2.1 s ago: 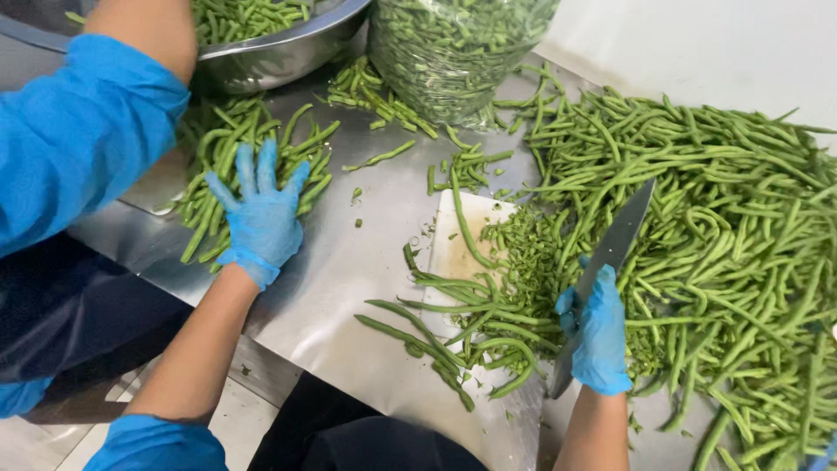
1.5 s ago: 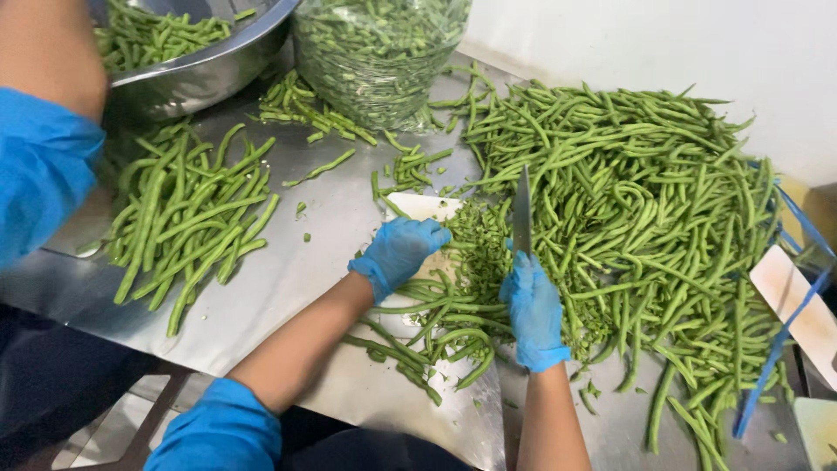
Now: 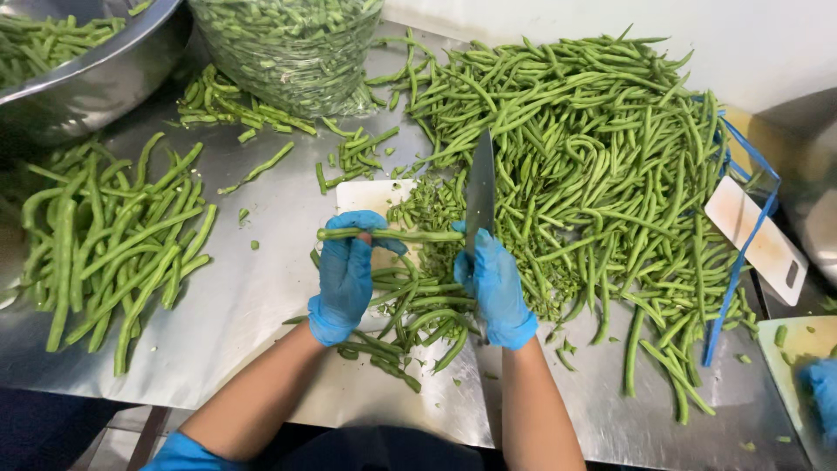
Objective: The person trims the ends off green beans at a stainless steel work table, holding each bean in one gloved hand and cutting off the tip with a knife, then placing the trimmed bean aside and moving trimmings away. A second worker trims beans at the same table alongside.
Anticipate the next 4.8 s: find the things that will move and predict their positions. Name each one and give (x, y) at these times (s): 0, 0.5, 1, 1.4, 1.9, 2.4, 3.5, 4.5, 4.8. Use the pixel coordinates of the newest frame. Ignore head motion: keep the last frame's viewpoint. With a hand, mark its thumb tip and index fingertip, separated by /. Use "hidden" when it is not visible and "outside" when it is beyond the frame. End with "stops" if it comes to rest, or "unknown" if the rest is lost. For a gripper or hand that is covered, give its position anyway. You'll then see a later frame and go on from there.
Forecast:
large kitchen knife: (480, 216) (427, 245) (500, 209) (472, 217) (474, 220) (459, 220) (500, 208) (481, 215) (462, 220)
handful of green beans: (390, 235) (384, 277) (354, 279) (400, 265) (380, 246) (367, 248) (350, 280) (374, 241) (380, 254)
left hand: (366, 237)/(376, 223) (392, 241)/(410, 230) (391, 271)/(386, 267) (411, 272)/(416, 253) (400, 251)/(396, 239) (383, 250)/(383, 241) (385, 288)/(386, 280) (396, 252)/(403, 240) (402, 257)/(411, 250)
right hand: (487, 236)/(462, 232) (442, 269)/(435, 287) (500, 230)/(479, 234) (476, 241)/(453, 234) (489, 228)/(454, 258) (472, 237)/(443, 239) (500, 228)/(483, 244) (481, 235)/(456, 259) (465, 239)/(436, 261)

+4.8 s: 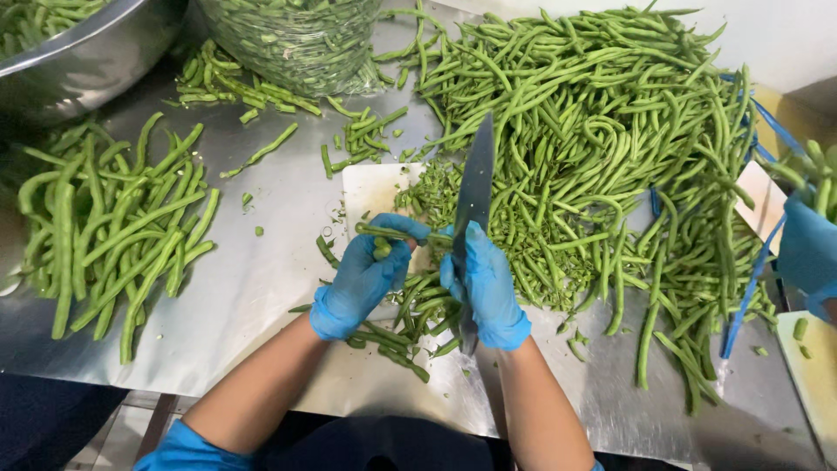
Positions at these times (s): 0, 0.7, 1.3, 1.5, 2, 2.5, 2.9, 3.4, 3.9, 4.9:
large kitchen knife: (472, 207) (500, 197) (494, 202) (505, 198) (479, 205) (578, 186) (478, 203) (445, 228) (537, 192) (510, 195)
handful of green beans: (387, 241) (387, 269) (399, 255) (406, 264) (405, 255) (353, 227) (374, 244) (407, 237) (395, 270) (376, 218)
left hand: (411, 244)/(419, 237) (404, 272)/(402, 260) (400, 263)/(413, 241) (398, 260)/(425, 239) (415, 261)/(428, 239) (373, 221)/(374, 203) (399, 243)/(408, 227) (416, 251)/(425, 245) (386, 277)/(389, 266) (395, 228)/(401, 212)
right hand: (475, 227)/(445, 249) (500, 223)/(479, 212) (496, 229)/(475, 233) (510, 219)/(477, 244) (493, 221)/(465, 252) (561, 203)/(542, 205) (481, 227)/(447, 238) (461, 247)/(443, 276) (539, 212)/(517, 200) (506, 214)/(473, 235)

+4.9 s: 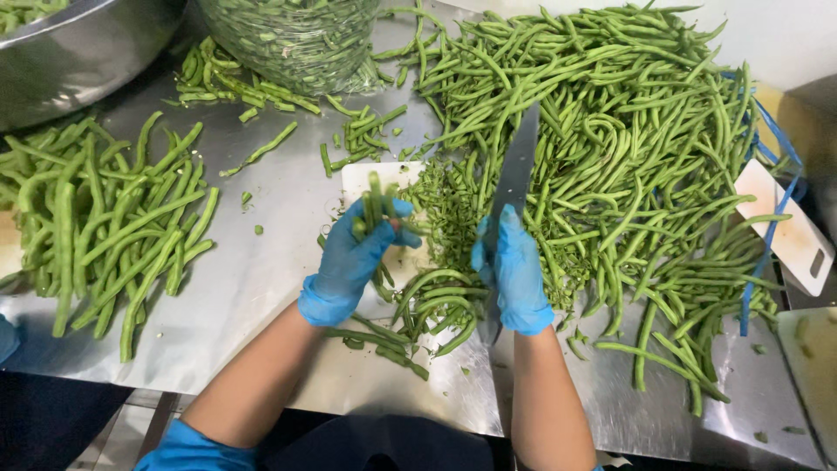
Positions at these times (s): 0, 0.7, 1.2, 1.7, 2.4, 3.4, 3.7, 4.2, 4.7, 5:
large kitchen knife: (510, 194) (465, 209) (547, 191) (528, 181) (500, 191) (489, 201) (479, 202) (516, 184) (540, 183) (536, 192)
handful of green beans: (375, 217) (392, 223) (400, 226) (101, 163) hidden hidden hidden hidden hidden hidden
handful of green beans: hidden hidden hidden hidden (442, 238) (419, 226) (418, 222) (458, 297) (448, 293) (448, 259)
left hand: (394, 227)/(401, 211) (410, 225)/(420, 215) (403, 242)/(412, 233) (193, 248)/(119, 165) (434, 250)/(433, 240) (412, 227)/(409, 216) (406, 229)/(408, 209) (451, 299)/(459, 288) (441, 290)/(441, 280) (431, 270)/(436, 255)
right hand: (505, 212)/(472, 234) (460, 233)/(426, 252) (546, 202)/(509, 228) (526, 207)/(535, 190) (502, 220)/(483, 212) (487, 231)/(468, 233) (484, 228)/(467, 244) (515, 216)/(517, 196) (538, 214)/(524, 212) (533, 219)/(515, 210)

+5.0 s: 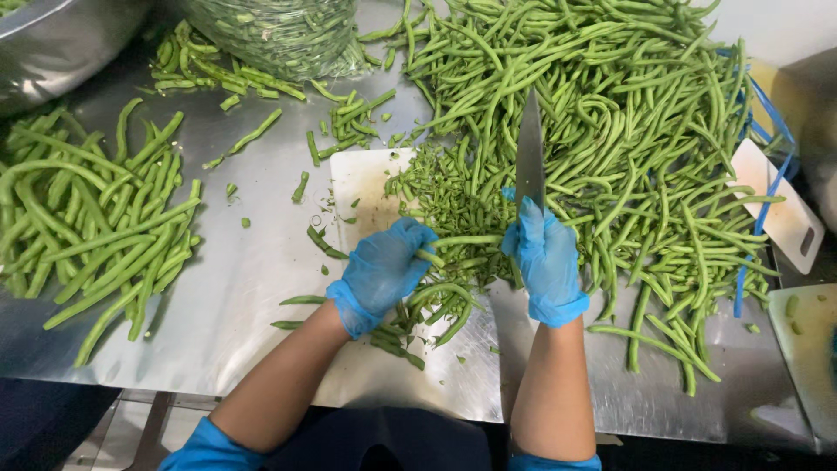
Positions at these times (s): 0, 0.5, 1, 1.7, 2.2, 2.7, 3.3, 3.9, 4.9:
large kitchen knife: (530, 177) (520, 187) (506, 182) (594, 170) (460, 195) (498, 188) (665, 204) (569, 165) (497, 175)
handful of green beans: (442, 247) (433, 232) (441, 242) (349, 190) (384, 210) (422, 243) (439, 259) (446, 274) (422, 232)
left hand: (425, 258)/(430, 244) (417, 247)/(425, 226) (426, 252)/(435, 234) (359, 189)/(360, 190) (395, 210)/(396, 212) (433, 246)/(430, 246) (431, 266)/(428, 256) (433, 285)/(436, 269) (434, 238)/(418, 232)
right hand: (527, 205)/(509, 196) (521, 208)/(501, 190) (508, 204)/(480, 227) (568, 188)/(535, 193) (460, 223)/(449, 223) (497, 215)/(468, 235) (675, 206)/(616, 203) (564, 191)/(541, 191) (496, 203)/(463, 211)

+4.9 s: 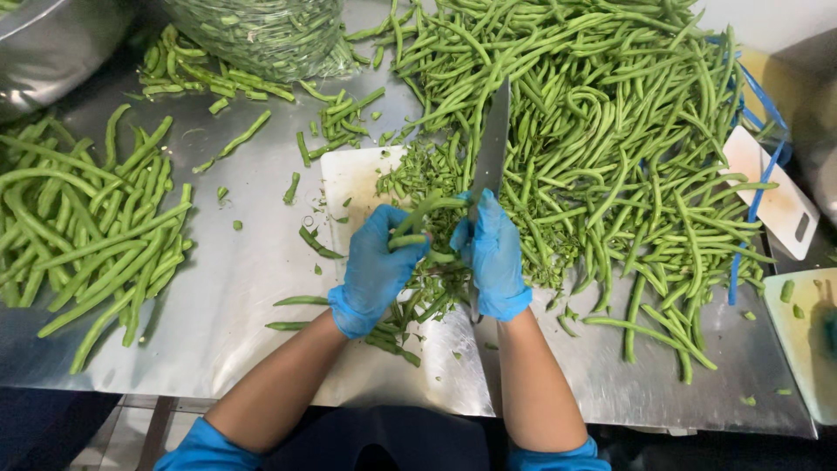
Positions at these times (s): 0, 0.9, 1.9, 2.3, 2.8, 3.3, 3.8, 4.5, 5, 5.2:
large kitchen knife: (489, 170) (591, 173) (479, 179) (434, 225) (501, 169) (523, 157) (438, 188) (490, 171) (467, 174) (467, 175)
handful of green beans: (416, 229) (367, 185) (403, 204) (407, 242) (111, 210) hidden hidden hidden hidden hidden
curved green bean: (309, 301) (309, 301) (309, 301) (309, 301) (309, 301) (343, 310) (405, 249) (438, 243) (388, 201) (394, 207)
left hand: (427, 235)/(411, 230) (381, 200)/(377, 190) (415, 219)/(413, 223) (425, 243)/(441, 229) (133, 236)/(92, 184) (331, 298)/(331, 293) (363, 257)/(363, 245) (397, 247)/(397, 233) (395, 195)/(388, 184) (410, 204)/(407, 197)
right hand: (488, 198)/(456, 207) (592, 181)/(547, 194) (485, 207)/(456, 225) (459, 236)/(433, 267) (493, 195)/(495, 216) (510, 185)/(516, 173) (457, 218)/(439, 209) (502, 188)/(466, 212) (481, 198)/(449, 191) (471, 203)/(445, 217)

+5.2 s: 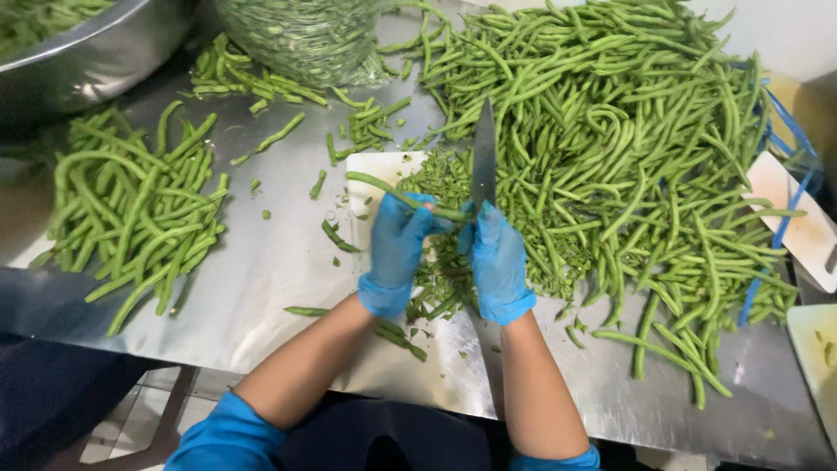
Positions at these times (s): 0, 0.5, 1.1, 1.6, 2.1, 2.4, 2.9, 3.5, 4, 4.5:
large kitchen knife: (484, 183) (535, 167) (518, 169) (511, 174) (487, 180) (492, 182) (492, 179) (476, 194) (515, 182) (523, 193)
curved green bean: (408, 199) (138, 193) hidden hidden hidden hidden hidden hidden hidden hidden
long green bean: (320, 313) (320, 313) (381, 287) (458, 209) (446, 217) (449, 225) (400, 188) (426, 214) hidden hidden
left hand: (427, 208)/(425, 202) (200, 211)/(160, 170) (364, 289)/(371, 277) (420, 227)/(435, 205) (414, 228)/(426, 215) (438, 235)/(444, 220) (404, 198)/(399, 185) (426, 210)/(425, 179) (336, 252)/(342, 217) (293, 289)/(282, 219)
right hand: (485, 210)/(460, 223) (528, 187)/(505, 202) (517, 195)/(501, 202) (516, 198)/(482, 211) (496, 206)/(472, 223) (513, 198)/(475, 225) (507, 205)/(475, 221) (486, 212)/(445, 242) (519, 196)/(493, 222) (530, 207)/(515, 225)

